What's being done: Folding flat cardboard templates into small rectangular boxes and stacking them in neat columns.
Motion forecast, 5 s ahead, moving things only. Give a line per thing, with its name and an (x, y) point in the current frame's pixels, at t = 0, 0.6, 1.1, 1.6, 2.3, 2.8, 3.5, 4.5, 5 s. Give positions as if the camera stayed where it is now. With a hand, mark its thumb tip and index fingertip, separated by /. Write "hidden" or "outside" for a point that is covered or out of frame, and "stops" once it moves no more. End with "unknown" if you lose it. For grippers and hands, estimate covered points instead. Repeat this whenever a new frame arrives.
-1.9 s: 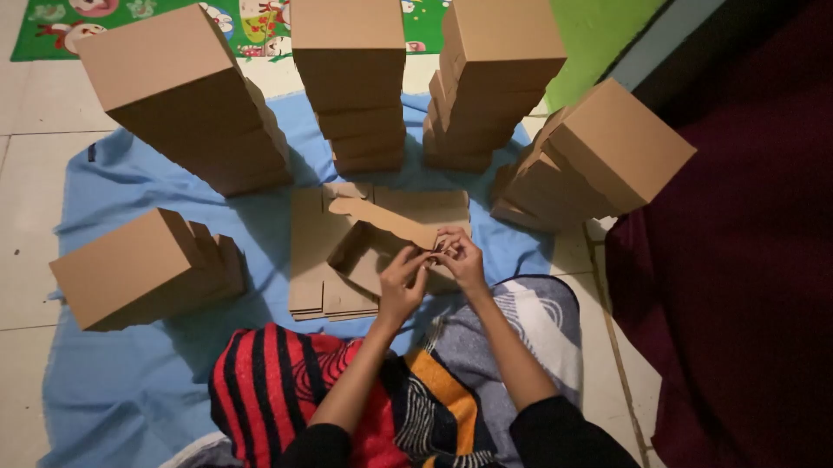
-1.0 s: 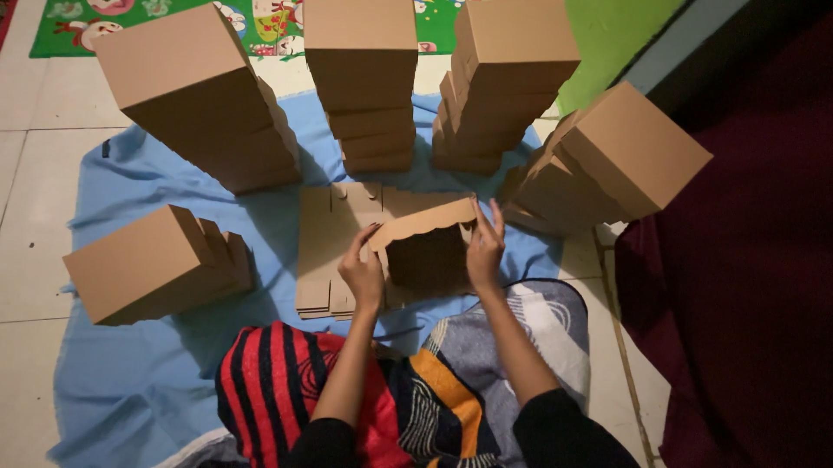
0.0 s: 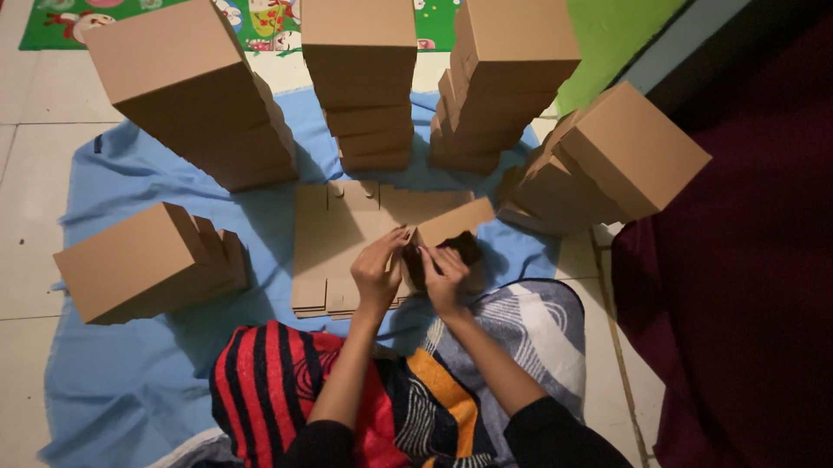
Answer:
brown cardboard box: (445, 247) (445, 248) (440, 245) (433, 238) (424, 243) (418, 241) stops
left hand: (399, 242)/(406, 243) (406, 246)/(409, 246) (410, 262)/(408, 257) (409, 252)/(390, 242) (375, 246)/(369, 209) (396, 262)/(379, 232) (383, 265)/(368, 244) (390, 256)/(375, 239) (392, 260)/(371, 244)
right hand: (418, 246)/(418, 245) (423, 254)/(422, 249) (419, 260)/(416, 257) (423, 267)/(423, 240) (468, 241)/(450, 206) (466, 254)/(443, 229) (446, 252)/(457, 237) (452, 244)/(466, 231) (448, 245)/(472, 227)

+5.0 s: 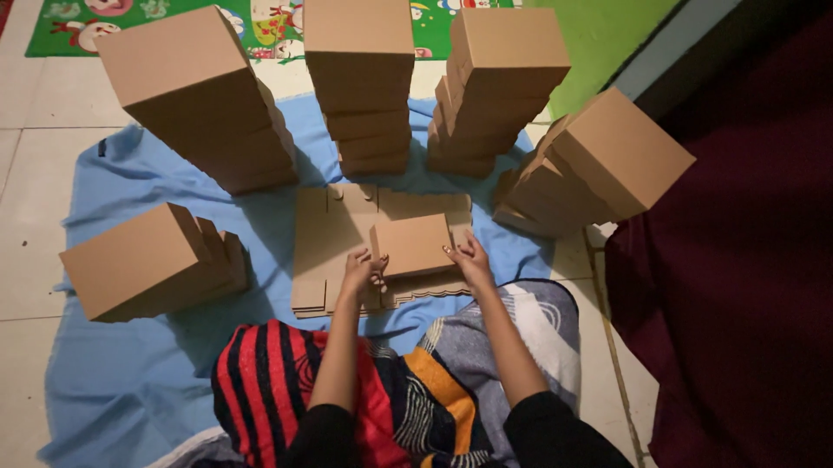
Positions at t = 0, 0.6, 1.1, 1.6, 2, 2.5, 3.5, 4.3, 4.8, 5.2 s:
brown cardboard box: (413, 246) (413, 224) (77, 282) (112, 250) (107, 249) (120, 246) stops
brown cardboard box template: (370, 247) (370, 247) (370, 247) (370, 247) (370, 247) (370, 247) (383, 244) (383, 218) (391, 230) (394, 241)
left hand: (389, 264)/(368, 249) (389, 237)/(375, 218) (25, 355)/(4, 338) (72, 308)/(71, 301) (60, 310)/(55, 293) (218, 316)/(177, 322) (391, 291)/(379, 254) (353, 248)/(360, 240) (392, 269)/(396, 266) (395, 278)/(399, 274)
right hand: (444, 250)/(468, 232) (449, 239)/(448, 227) (428, 263)/(443, 236) (417, 264)/(441, 235) (411, 294)/(441, 237) (416, 290)/(437, 235) (424, 252)/(425, 253) (441, 244)/(439, 239) (476, 237)/(482, 229) (475, 228)/(478, 215)

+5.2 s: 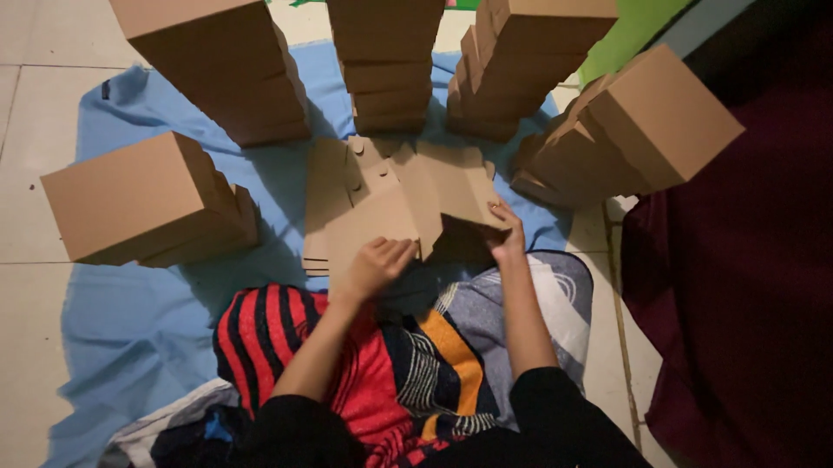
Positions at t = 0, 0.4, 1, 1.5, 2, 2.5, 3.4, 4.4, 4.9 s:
brown cardboard box template: (414, 212) (411, 204) (427, 180) (400, 190) (405, 186) (403, 185) (398, 179) stops
left hand: (411, 251)/(415, 247) (428, 279)/(421, 245) (363, 211)/(354, 208) (360, 219)/(336, 190) (365, 212)/(341, 185) (448, 255)/(447, 244) (430, 228)/(434, 226) stops
right hand: (494, 204)/(497, 191) (491, 187)/(491, 174) (512, 113)/(500, 110) (435, 155)/(456, 110) (461, 224)/(471, 219) (459, 225)/(462, 222) (443, 232)/(443, 229) stops

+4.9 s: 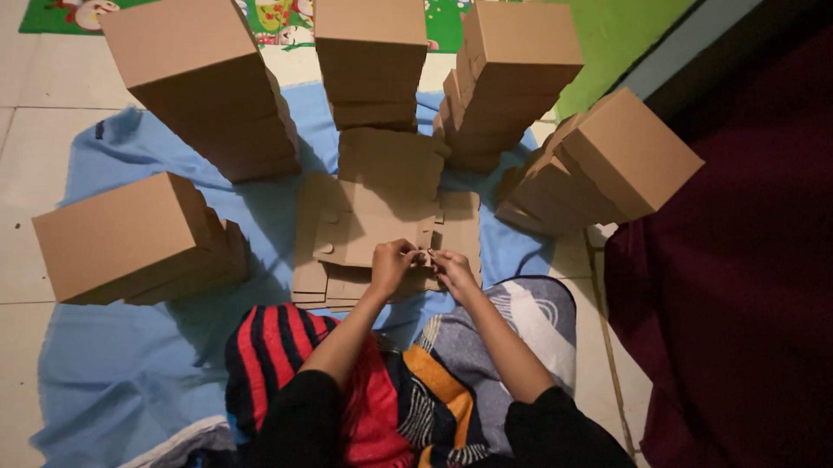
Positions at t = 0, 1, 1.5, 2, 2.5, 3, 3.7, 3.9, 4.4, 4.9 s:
brown cardboard box template: (384, 208) (383, 209) (389, 209) (391, 212) (395, 212) (400, 208) stops
left hand: (416, 255)/(415, 252) (411, 266)/(414, 253) (342, 234)/(321, 234) (356, 266)/(345, 248) (359, 262)/(345, 235) (369, 264)/(353, 240) (361, 267)/(349, 246) (368, 272)/(357, 249) (377, 270)/(375, 250) (377, 271)/(376, 253)
right hand: (432, 255)/(430, 251) (420, 252)/(425, 257) (437, 250)/(442, 255) (450, 246)/(452, 254) (391, 284)/(390, 268) (403, 266)/(399, 269) (401, 265)/(400, 264) (404, 263)/(402, 259) (395, 273)/(389, 260) (395, 272)/(390, 257)

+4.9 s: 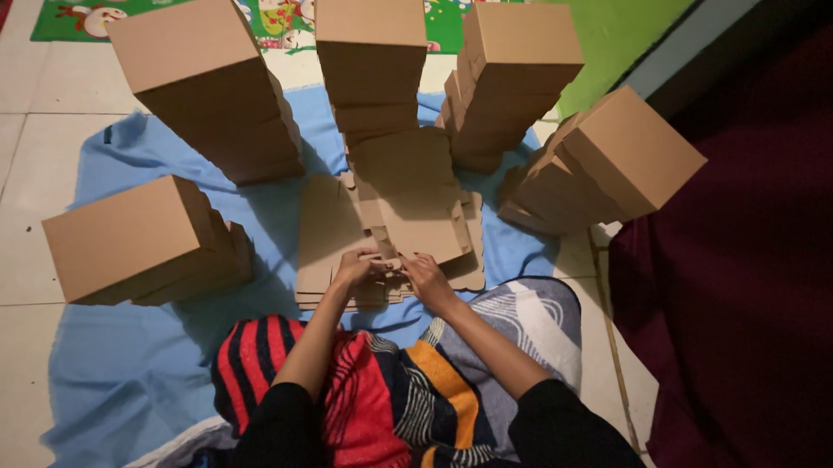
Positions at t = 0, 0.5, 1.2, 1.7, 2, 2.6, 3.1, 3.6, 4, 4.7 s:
brown cardboard box template: (409, 205) (409, 204) (408, 206) (402, 208) (401, 212) (395, 214) (375, 227) (365, 241) (396, 231) (398, 228)
left hand: (383, 269)/(383, 251) (385, 269)/(382, 256) (394, 261)/(379, 253) (371, 238)/(366, 231) (370, 263)/(368, 235) (356, 261)/(346, 236) (403, 221)/(394, 206) (397, 230)/(398, 214) (425, 246)/(427, 233) (422, 250)/(420, 250)
right hand: (402, 271)/(397, 255) (402, 272)/(394, 255) (397, 268)/(397, 260) (425, 249)/(429, 234) (429, 234)/(454, 225) (422, 258)/(442, 228) (424, 265)/(426, 235) (414, 271)/(409, 239) (436, 247)/(440, 246) (434, 248)/(436, 244)

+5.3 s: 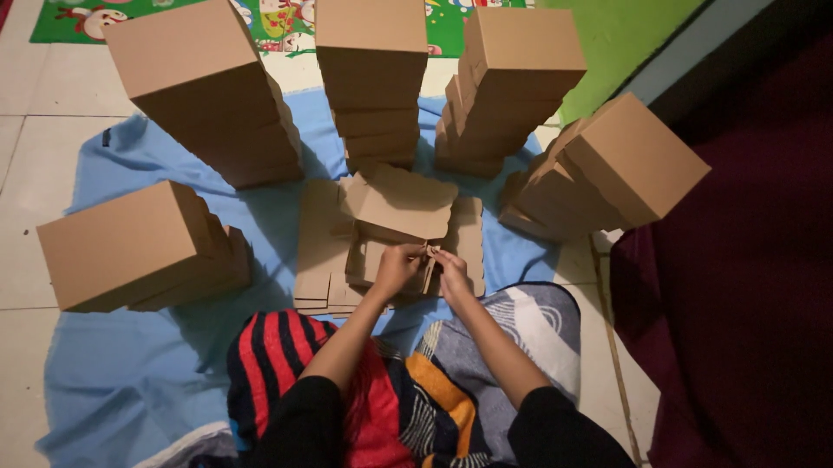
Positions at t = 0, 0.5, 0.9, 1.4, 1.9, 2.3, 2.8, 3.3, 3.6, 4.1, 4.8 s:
brown cardboard box template: (396, 231) (395, 230) (394, 228) (394, 228) (401, 228) (418, 235) (424, 227) (423, 233) (434, 235) (433, 238) (421, 230)
left hand: (419, 261)/(425, 254) (419, 263)/(425, 257) (418, 261)/(425, 255) (416, 262)/(422, 257) (412, 267)/(420, 256) (388, 255)/(378, 238) (381, 243)/(374, 239) (381, 255)/(383, 245) (386, 260)/(390, 251) (381, 265)/(382, 240) (381, 254)/(372, 261)
right hand: (430, 248)/(436, 243) (430, 252)/(431, 248) (430, 250)/(433, 246) (426, 250)/(429, 247) (421, 247)/(427, 249) (438, 251)/(442, 252) (450, 257)/(454, 251) (385, 254)/(375, 221) (372, 240)/(383, 235) (404, 225)/(411, 209) (391, 261)/(386, 254)

